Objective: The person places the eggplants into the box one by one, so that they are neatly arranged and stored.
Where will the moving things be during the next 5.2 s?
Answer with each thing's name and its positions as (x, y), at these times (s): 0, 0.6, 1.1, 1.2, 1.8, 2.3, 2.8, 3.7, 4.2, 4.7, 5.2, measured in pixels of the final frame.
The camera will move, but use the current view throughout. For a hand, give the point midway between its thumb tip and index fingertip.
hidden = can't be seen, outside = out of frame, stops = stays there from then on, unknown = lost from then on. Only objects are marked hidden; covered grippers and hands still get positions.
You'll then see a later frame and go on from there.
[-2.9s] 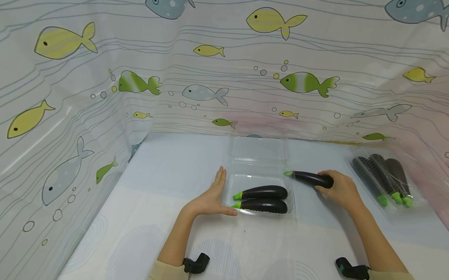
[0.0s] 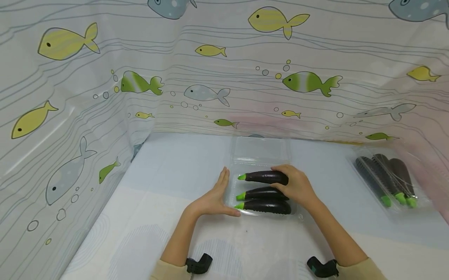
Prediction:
dark toy eggplant with green stem: (265, 177) (266, 181) (272, 185) stops
clear plastic clamshell box: (265, 181) (266, 182) (268, 183) hidden hidden hidden (268, 182) (273, 177) (272, 179) (272, 181) (273, 183)
right hand: (268, 179) (270, 178) (281, 168) (281, 168) (289, 162) (294, 160) (295, 161) (301, 165) (303, 166) stops

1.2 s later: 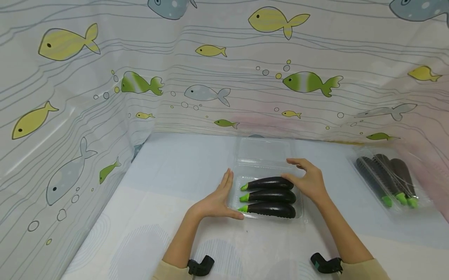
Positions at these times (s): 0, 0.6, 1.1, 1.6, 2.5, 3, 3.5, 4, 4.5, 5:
right hand: (282, 168) (290, 163) (295, 160) (295, 161) (301, 165) (303, 166) (304, 169) (305, 169) (314, 166) (318, 171)

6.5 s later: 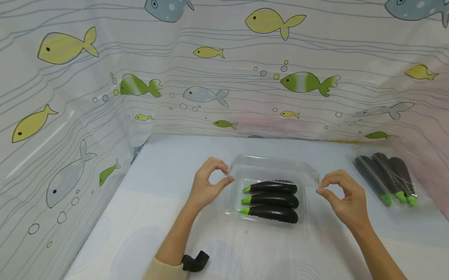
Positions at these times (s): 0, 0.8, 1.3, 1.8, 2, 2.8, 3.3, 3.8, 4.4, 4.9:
clear plastic clamshell box: (271, 191) (270, 194) (269, 194) (268, 190) (268, 189) (268, 188) (269, 188) (268, 186) (267, 184) (265, 183)
clear plastic pack of three eggplants: (387, 179) (387, 179) (387, 179) (387, 179) (387, 179) (387, 179) (387, 179) (387, 179) (386, 178) (376, 179)
left hand: (226, 178) (224, 213) (221, 210) (222, 207) (222, 207) (231, 203) (244, 193) (244, 192) stops
right hand: (317, 190) (309, 230) (307, 232) (306, 228) (304, 225) (322, 191) (323, 189) (348, 170) (387, 180) (384, 187)

